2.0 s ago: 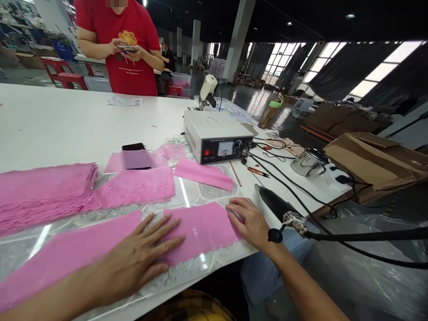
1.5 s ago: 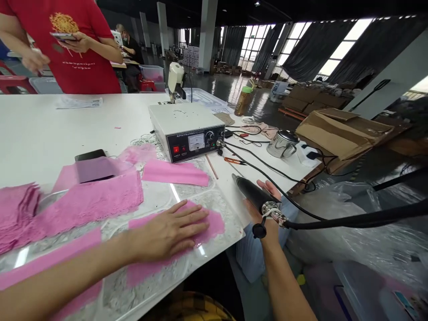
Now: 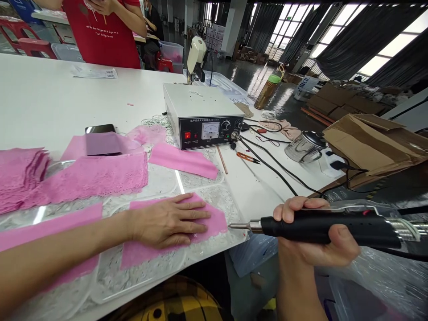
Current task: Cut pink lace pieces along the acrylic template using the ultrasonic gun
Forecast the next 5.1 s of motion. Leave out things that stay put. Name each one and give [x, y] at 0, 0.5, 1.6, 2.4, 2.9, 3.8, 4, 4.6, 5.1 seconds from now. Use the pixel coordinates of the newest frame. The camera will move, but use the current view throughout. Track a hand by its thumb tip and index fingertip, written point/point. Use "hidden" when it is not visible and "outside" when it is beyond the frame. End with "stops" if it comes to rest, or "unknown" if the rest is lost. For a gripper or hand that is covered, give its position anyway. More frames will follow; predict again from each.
black ultrasonic gun with metal tip: [328, 228] [324, 228] [336, 212] [244, 256] outside outside outside outside outside
left hand: [192, 244]/[211, 234] [191, 244]/[208, 233] [191, 254]/[209, 234] [100, 265]/[139, 256] [105, 264]/[140, 259] [106, 266]/[137, 263] [105, 268]/[133, 271] [85, 266]/[123, 250] outside/[67, 284]
right hand: [336, 224]/[312, 208] [330, 226]/[306, 206] [385, 203]/[330, 192] unknown

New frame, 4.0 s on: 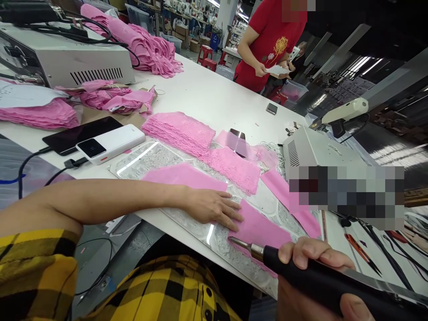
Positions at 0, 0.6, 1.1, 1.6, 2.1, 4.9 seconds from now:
black ultrasonic gun with metal tip: [332, 284] [337, 284] [320, 265] [304, 249] [301, 246] hidden
left hand: [218, 220]/[238, 242] [227, 214]/[245, 224] [189, 212]/[207, 212] [188, 214]/[206, 211] [186, 218]/[205, 211] [182, 181]/[191, 181]
right hand: [356, 296]/[327, 262] [356, 294]/[333, 262] [321, 265]/[307, 238] [311, 255]/[298, 228] [306, 251]/[293, 225] unknown

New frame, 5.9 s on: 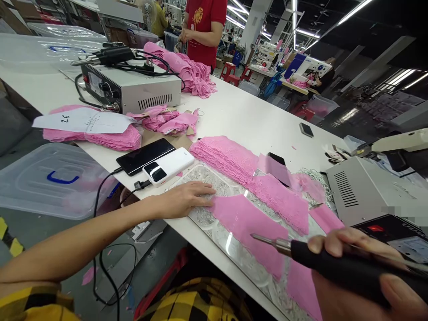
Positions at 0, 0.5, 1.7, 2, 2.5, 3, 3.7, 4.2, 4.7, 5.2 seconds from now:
black ultrasonic gun with metal tip: [358, 272] [285, 214] [304, 203] [333, 204] [290, 192] [281, 190] [412, 233] [426, 257] outside outside
left hand: [194, 200]/[213, 207] [194, 196]/[211, 203] [192, 197]/[209, 204] [194, 196]/[213, 203] [193, 197]/[211, 205] [189, 198]/[210, 206] [217, 201]/[237, 206] [236, 212]/[252, 205] stops
right hand: [375, 273]/[352, 244] [276, 205]/[270, 192] [291, 194]/[285, 183] [319, 193]/[315, 186] [275, 185]/[272, 177] [266, 182]/[264, 178] [383, 217]/[376, 210] [401, 241]/[394, 231] [408, 246]/[406, 237] [402, 243]/[395, 237]

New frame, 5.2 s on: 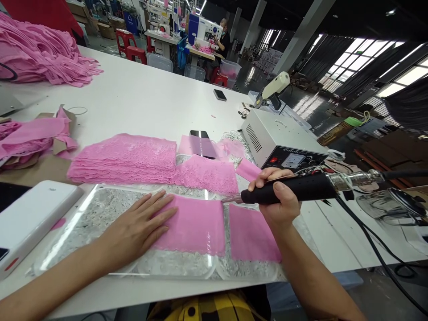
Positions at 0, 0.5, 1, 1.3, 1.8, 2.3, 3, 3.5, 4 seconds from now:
black ultrasonic gun with metal tip: [288, 190] [287, 189] [215, 175] [209, 174] [206, 174] [208, 176] [192, 180] [179, 187] [170, 192]
left hand: [165, 227]/[180, 208] [159, 228]/[174, 210] [162, 232]/[171, 214] [162, 231]/[170, 216] [162, 231]/[170, 216] [125, 261]/[141, 237] [114, 270]/[130, 246] [111, 275]/[132, 251] [113, 279]/[131, 253]
right hand: [275, 184]/[271, 182] [272, 182]/[268, 177] [201, 170]/[201, 167] [195, 167]/[194, 165] [191, 169]/[193, 169] [194, 172]/[191, 168] [179, 177]/[177, 176] [165, 185]/[162, 180] [157, 189]/[153, 184]

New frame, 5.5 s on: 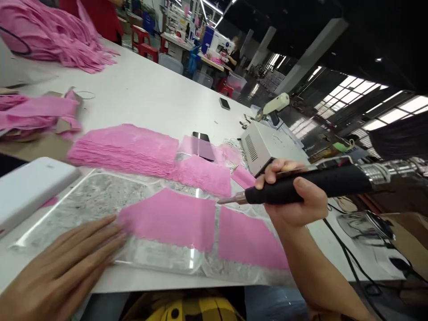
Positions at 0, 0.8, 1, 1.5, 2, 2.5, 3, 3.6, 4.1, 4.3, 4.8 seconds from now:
black ultrasonic gun with metal tip: [308, 185] [303, 210] [298, 206] [282, 198] [258, 185] [246, 179] [243, 177] [244, 175] [264, 181] [263, 181] [272, 181]
left hand: [97, 258]/[124, 242] [217, 273]/[223, 260] [216, 275]/[222, 259] [218, 276]/[220, 261] [221, 278]/[218, 262] [221, 275]/[218, 259] [220, 276]/[217, 261] [217, 275]/[217, 260] [216, 276]/[219, 260] [217, 275]/[219, 261] [214, 276]/[219, 261]
right hand: [295, 179]/[285, 173] [292, 204]/[286, 196] [286, 200]/[281, 193] [271, 191]/[266, 186] [246, 178]/[243, 174] [233, 174]/[231, 171] [227, 172]/[226, 169] [229, 170]/[229, 168] [248, 177]/[246, 174] [249, 176]/[247, 174] [259, 177]/[255, 175]

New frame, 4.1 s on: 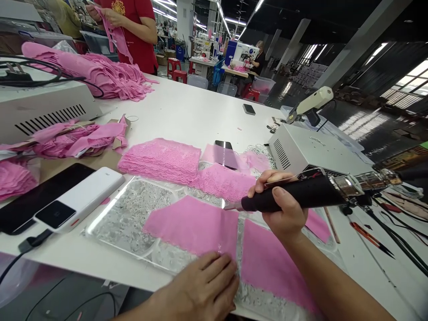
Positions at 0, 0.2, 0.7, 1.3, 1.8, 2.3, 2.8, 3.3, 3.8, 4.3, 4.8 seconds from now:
black ultrasonic gun with metal tip: [293, 194] [293, 194] [305, 194] [328, 222] [322, 218] [334, 236] [327, 236] [349, 229] [393, 244] [367, 241] [353, 235]
left hand: [238, 299]/[242, 281] [239, 298]/[242, 282] [235, 298]/[242, 282] [236, 298]/[241, 283] [236, 300]/[242, 284] [237, 299]/[242, 284] [235, 300]/[241, 285] outside/[259, 287] outside/[290, 269] outside/[301, 271] outside/[302, 272]
right hand: [272, 189]/[270, 185] [274, 187]/[271, 184] [287, 189]/[282, 186] [308, 214]/[300, 206] [301, 210]/[294, 205] [316, 232]/[303, 220] [309, 231]/[299, 224] [328, 218]/[325, 210] [367, 227]/[358, 220] [345, 226]/[339, 216] [333, 224]/[327, 216]

